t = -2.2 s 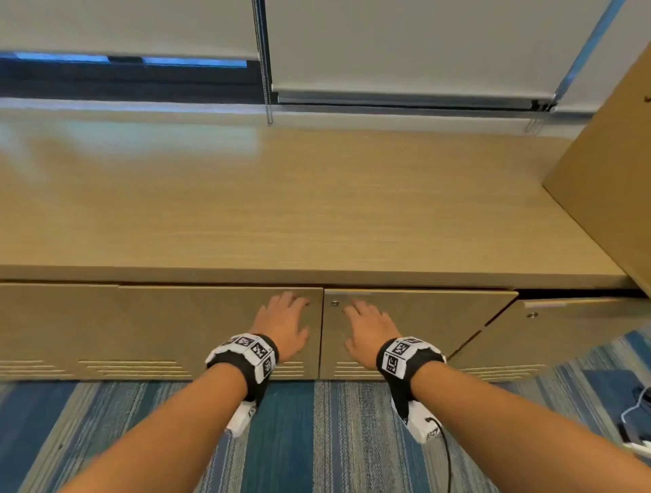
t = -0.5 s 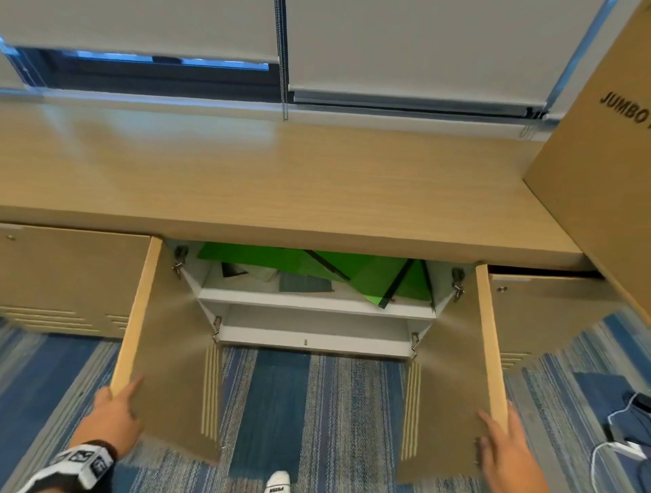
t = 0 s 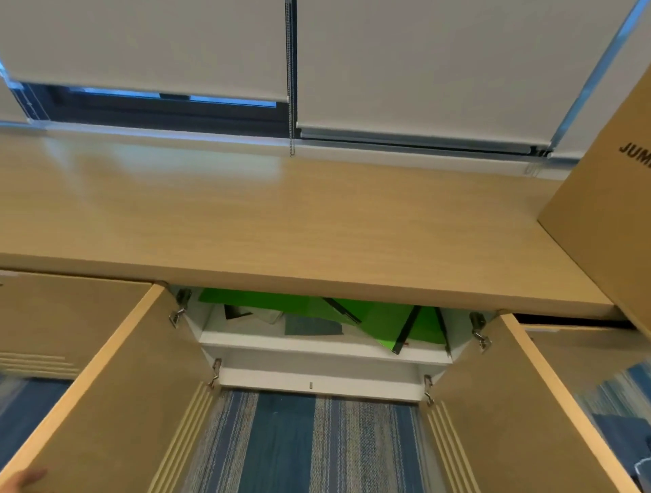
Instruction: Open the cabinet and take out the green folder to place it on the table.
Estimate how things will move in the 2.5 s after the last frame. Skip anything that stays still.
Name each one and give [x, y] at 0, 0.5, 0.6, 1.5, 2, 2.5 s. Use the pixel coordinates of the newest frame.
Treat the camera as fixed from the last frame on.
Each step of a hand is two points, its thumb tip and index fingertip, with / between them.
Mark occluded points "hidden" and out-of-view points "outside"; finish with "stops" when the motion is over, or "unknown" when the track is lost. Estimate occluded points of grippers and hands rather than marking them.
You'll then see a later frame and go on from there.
left wooden cabinet door: [210, 395] [240, 378] stops
right wooden cabinet door: [514, 417] [391, 395] stops
green folder with black edges: [376, 321] [376, 321] [376, 321] [376, 321] [376, 321] [359, 301]
right hand: [612, 432]/[602, 404] [461, 356]/[489, 333] [414, 313]/[425, 281] [378, 297]/[402, 274] [383, 298]/[405, 276] [373, 337]/[358, 314]

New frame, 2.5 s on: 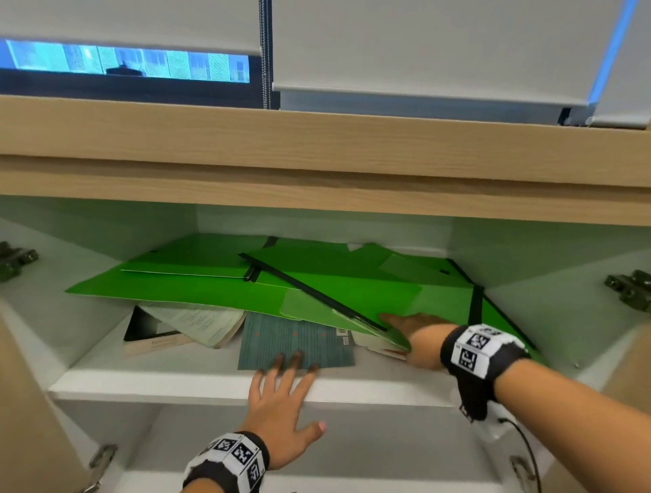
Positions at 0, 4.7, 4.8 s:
green folder with black edges: [376, 293] [125, 99] [125, 99]
left hand: [327, 420]/[318, 357] [312, 448]/[317, 371] [315, 447]/[319, 370]
right hand: [414, 355]/[377, 314] [291, 345]/[282, 331] [343, 344]/[335, 329]

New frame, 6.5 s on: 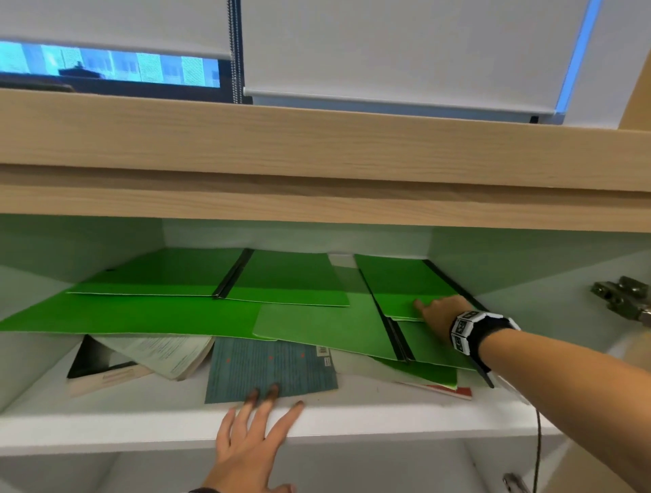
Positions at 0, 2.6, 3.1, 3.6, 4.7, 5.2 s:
light green folder: [407, 287] hidden hidden [242, 121] hidden hidden

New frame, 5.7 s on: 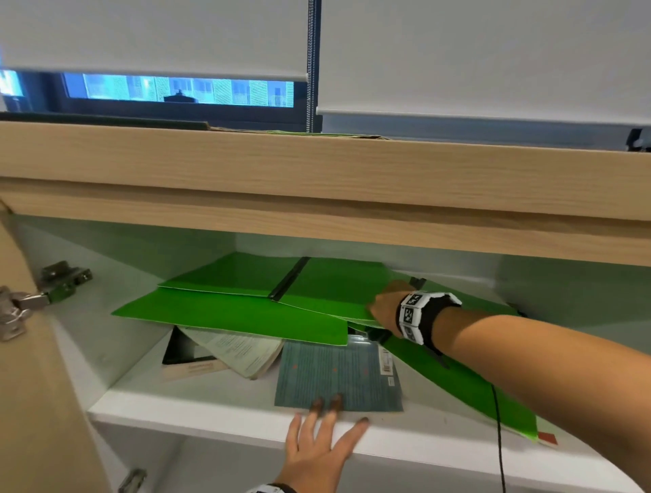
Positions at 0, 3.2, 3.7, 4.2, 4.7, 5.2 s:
green folder with black spine: [289, 280] hidden [261, 123] stops
green folder stacked with a white folder: [448, 371] [448, 371] [448, 371] [448, 371] [430, 314] [458, 343]

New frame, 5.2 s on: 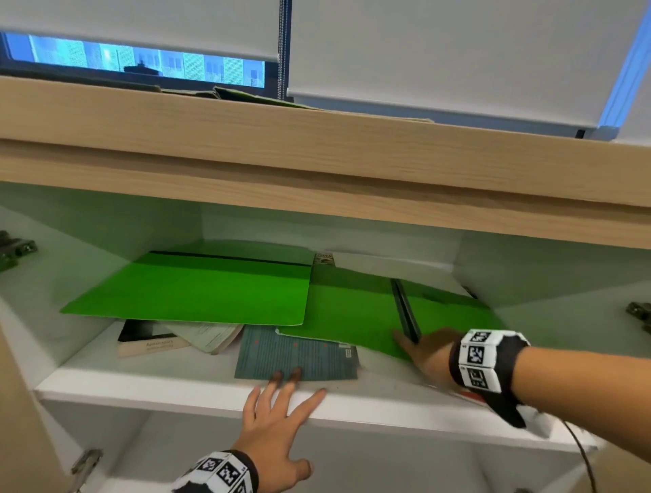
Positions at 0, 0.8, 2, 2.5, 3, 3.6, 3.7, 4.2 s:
bright green folder with black spine: [209, 283] [209, 283] [216, 244] [216, 256] outside outside outside [162, 134]
green folder stacked with a white folder: [402, 310] [400, 302] [377, 258] [415, 69] outside outside outside [434, 108]
left hand: [312, 463]/[327, 382] [315, 466]/[328, 384] [149, 284]/[142, 288] [72, 213]/[148, 192] unknown
right hand: [423, 363]/[399, 333] [430, 325]/[389, 315] [545, 332]/[478, 255] unknown

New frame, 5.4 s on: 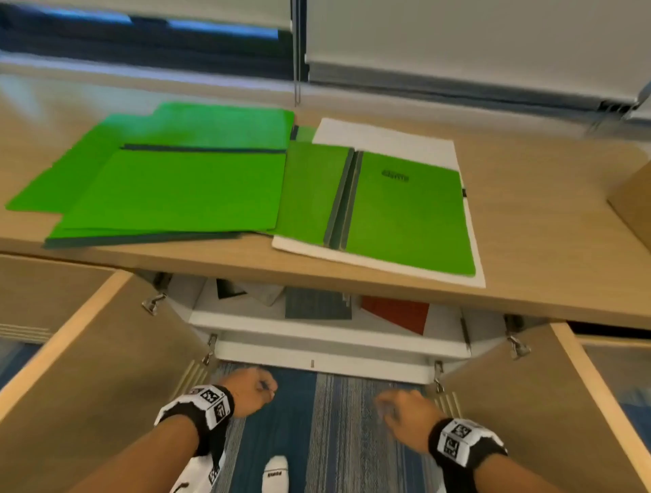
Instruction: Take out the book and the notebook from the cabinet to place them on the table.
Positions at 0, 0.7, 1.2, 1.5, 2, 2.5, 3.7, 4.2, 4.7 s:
teal striped book: [318, 304] [318, 304] [321, 298] [321, 297] [322, 301] [329, 301] [349, 310] [336, 386] [435, 82]
red notebook: [397, 312] [397, 312] [393, 303] [388, 303] [391, 308] [399, 306] [400, 314] [410, 371] outside
left hand: [269, 397]/[273, 399] [282, 340]/[279, 329] [310, 313]/[294, 300] [305, 307]/[295, 308] [302, 315]/[303, 301] [303, 306]/[306, 294] [315, 314]/[321, 308] [290, 406]/[299, 371] [278, 131]/[330, 74]
right hand: [382, 415]/[368, 403] [405, 336]/[420, 326] [395, 318]/[424, 317] [394, 317]/[418, 320] [404, 319]/[407, 317] [411, 311]/[415, 298] [393, 321]/[390, 317] [402, 389]/[394, 361] [648, 198]/[539, 139]

